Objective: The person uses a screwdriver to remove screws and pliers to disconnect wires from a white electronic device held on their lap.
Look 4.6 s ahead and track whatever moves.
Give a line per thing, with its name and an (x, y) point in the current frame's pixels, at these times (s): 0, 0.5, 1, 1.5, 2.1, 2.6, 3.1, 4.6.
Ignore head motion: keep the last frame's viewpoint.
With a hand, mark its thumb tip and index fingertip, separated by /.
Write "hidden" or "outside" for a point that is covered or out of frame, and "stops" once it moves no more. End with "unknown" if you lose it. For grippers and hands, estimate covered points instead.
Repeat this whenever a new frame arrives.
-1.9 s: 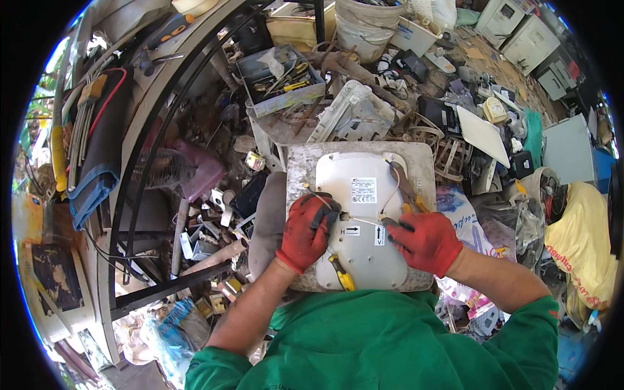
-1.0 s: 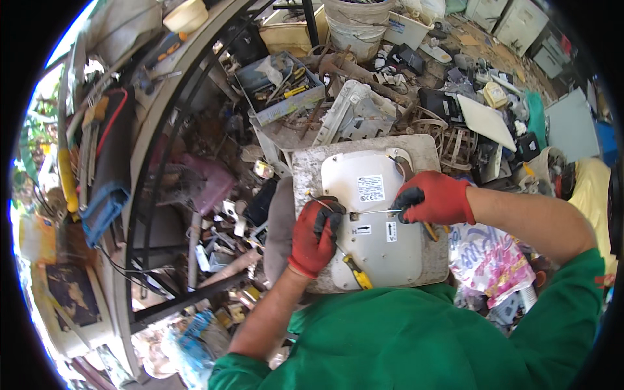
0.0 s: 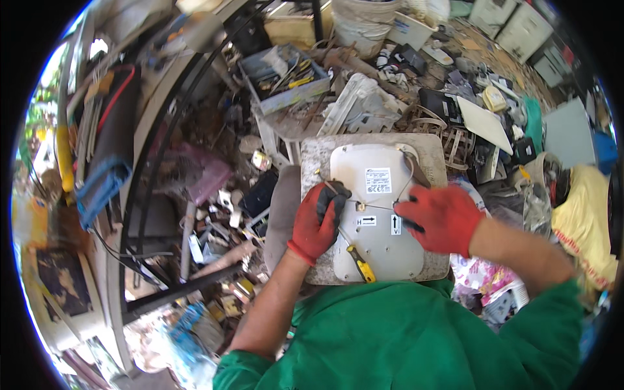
white flat panel antenna device: (375, 209) (376, 209) (374, 203) (375, 199) (380, 205) (375, 211) (374, 208) (361, 207)
black and yellow screwdriver: (392, 209) (387, 232) (376, 224) (373, 210) (400, 174) (382, 204) (457, 217) (436, 212)
orange-handled pliers: (418, 175) (418, 175) (418, 175) (418, 175) (418, 175) (418, 175) (418, 175) (437, 203)
left hand: (333, 203)/(338, 192) (345, 192)/(349, 188) (343, 189)/(346, 180) (339, 181)/(340, 172) (333, 188)/(340, 167) (348, 212)/(350, 188) (350, 207)/(351, 193) (309, 185)/(300, 170)
right hand: (416, 231)/(405, 214) (394, 261)/(392, 241) (380, 252)/(383, 237) (393, 230)/(388, 216) (384, 192)/(399, 192) (403, 212)/(406, 202) (449, 229)/(462, 205) (440, 221)/(431, 202)

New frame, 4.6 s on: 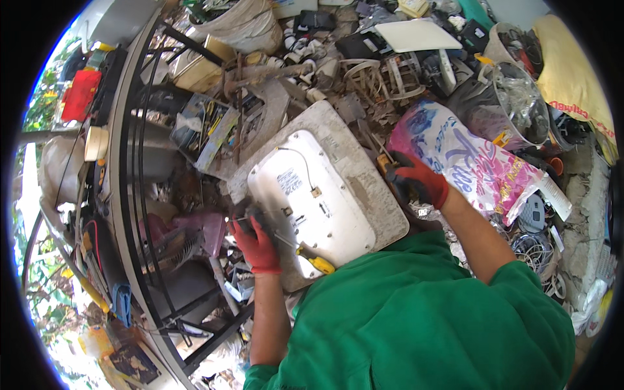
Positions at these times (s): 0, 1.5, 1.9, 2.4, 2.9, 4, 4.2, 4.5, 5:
yellow-handled screwdriver: (315, 259) (315, 259) (315, 259) (315, 259) (304, 274) (276, 256) (265, 249) (241, 239) (212, 147)
black and yellow screwdriver: (390, 164) (381, 136) (416, 177) (363, 236) (392, 192) (377, 188) (368, 191) (368, 189) (270, 79)
orange-handled pliers: (381, 156) (380, 140) (384, 191) (331, 257) (339, 219) (330, 214) (317, 218) (319, 215) (254, 100)
left hand: (253, 213)/(242, 204) (274, 210)/(270, 200) (284, 240)/(271, 218) (301, 263)/(303, 242) (303, 269)/(301, 250) (281, 272)/(275, 255) (277, 265)/(271, 246) (254, 251)/(244, 233) (217, 164)/(216, 154)
right hand: (396, 172)/(383, 154) (377, 150)/(374, 138) (409, 193)/(397, 167) (374, 259)/(360, 225) (393, 215)/(378, 190) (371, 225)/(369, 187) (359, 228)/(359, 190) (359, 228)/(361, 190) (278, 109)/(273, 72)

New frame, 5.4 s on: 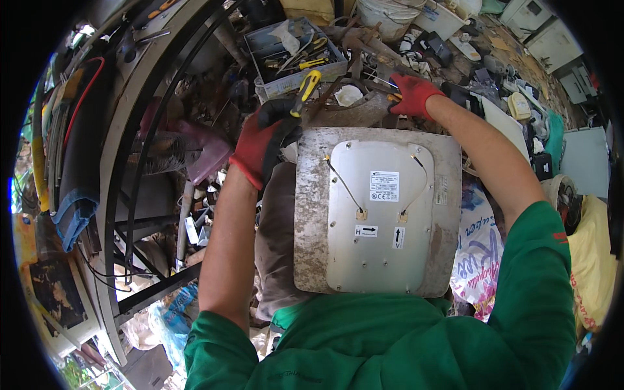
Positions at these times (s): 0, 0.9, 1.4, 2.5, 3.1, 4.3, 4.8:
white flat panel antenna device: (377, 213) (377, 213) (377, 213) (364, 208) (358, 219) (364, 251) (364, 251)
yellow-handled screwdriver: (306, 92) (253, 135) (335, 253) (498, 263) (489, 272) (426, 215) (424, 223)
orange-handled pliers: (390, 95) (398, 108) (409, 125) stops
left hand: (291, 117)/(292, 105) (260, 176)/(260, 155) (329, 237)/(335, 214) (279, 209)/(270, 186) (278, 219)/(270, 198) (376, 211)/(395, 205) (377, 214)/(390, 203)
right hand: (394, 111)/(393, 78) (312, 54)/(296, 42) (369, 241)/(337, 190) (507, 266)/(522, 231) (493, 272)/(519, 235) (439, 211)/(431, 160) (431, 221)/(420, 172)

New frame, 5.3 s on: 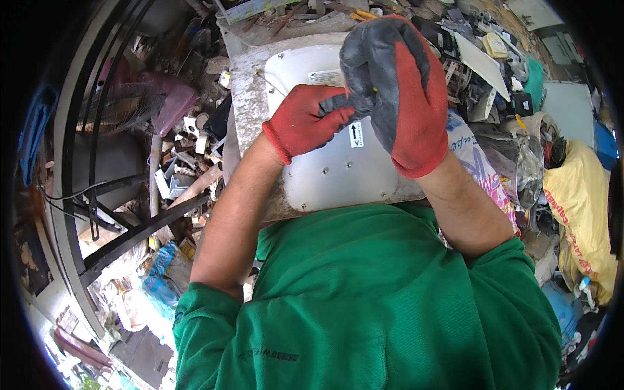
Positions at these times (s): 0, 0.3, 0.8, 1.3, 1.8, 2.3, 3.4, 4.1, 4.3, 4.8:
yellow-handled screwdriver: (374, 91) (395, 87) (398, 105) (444, 106) (437, 106) (426, 108) (415, 96) (403, 89) (394, 99) (400, 86)
left hand: (355, 114)/(360, 106) (356, 114)/(361, 102) (367, 112)/(376, 104) (394, 107)/(411, 104) (387, 104)/(415, 106) (388, 105)/(402, 104) (384, 105)/(396, 93) (382, 108)/(388, 97) (384, 112)/(393, 100) (412, 106)/(410, 80)
right hand: (403, 44)/(378, 22) (379, 37)/(382, 78) (413, 109)/(402, 93) (455, 125)/(448, 124) (435, 117)/(435, 115) (455, 121)/(438, 97) (450, 116)/(423, 102) (442, 100)/(418, 83) (450, 110)/(417, 102) (455, 117)/(417, 104)

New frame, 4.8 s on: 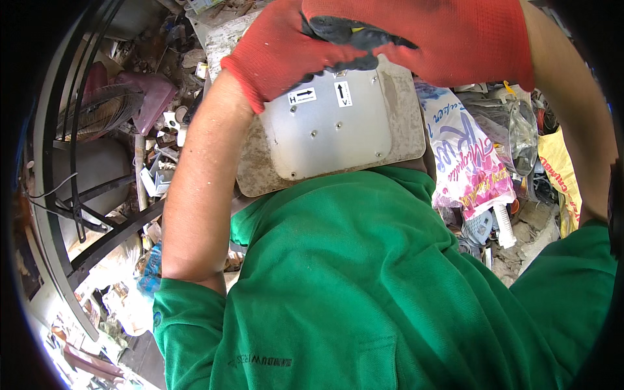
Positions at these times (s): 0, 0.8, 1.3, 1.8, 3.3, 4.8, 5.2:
yellow-handled screwdriver: (357, 30) (355, 20) hidden hidden (450, 58) (360, 6) (353, 9)
left hand: (377, 53)/(373, 31) (355, 53)/(354, 51) (348, 59)/(345, 50) (354, 56)/(347, 50) (331, 80)/(337, 66) (329, 57)/(348, 47) (327, 56)/(346, 48)
right hand: (419, 46)/(374, 39) (383, 31)/(346, 14) (400, 47)/(344, 23) (381, 41)/(351, 22) (478, 93)/(474, 62) (363, 12)/outside (361, 14)/outside

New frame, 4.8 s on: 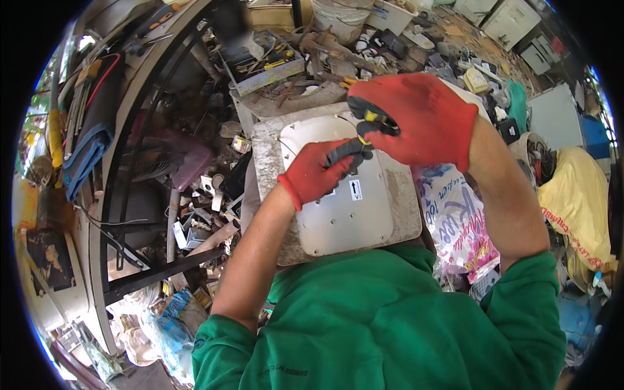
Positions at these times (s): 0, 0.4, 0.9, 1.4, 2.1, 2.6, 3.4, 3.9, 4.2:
yellow-handled screwdriver: (371, 121) (366, 121) (363, 128) (383, 138) (412, 153) (417, 156) (377, 155) (375, 134) (375, 145)
left hand: (348, 161)/(362, 151) (347, 158)/(361, 150) (348, 162)/(355, 158) (343, 166)/(350, 161) (382, 172)/(395, 157) (384, 177)/(397, 164) (367, 168)/(372, 157) (357, 156)/(365, 146) (350, 157)/(357, 150)
right hand: (372, 134)/(350, 89) (371, 131)/(349, 89) (365, 139)/(349, 105) (375, 156)/(360, 149) (414, 158)/(418, 158) (420, 161)/(422, 157) (404, 157)/(375, 143) (403, 157)/(392, 145) (412, 162)/(374, 156)

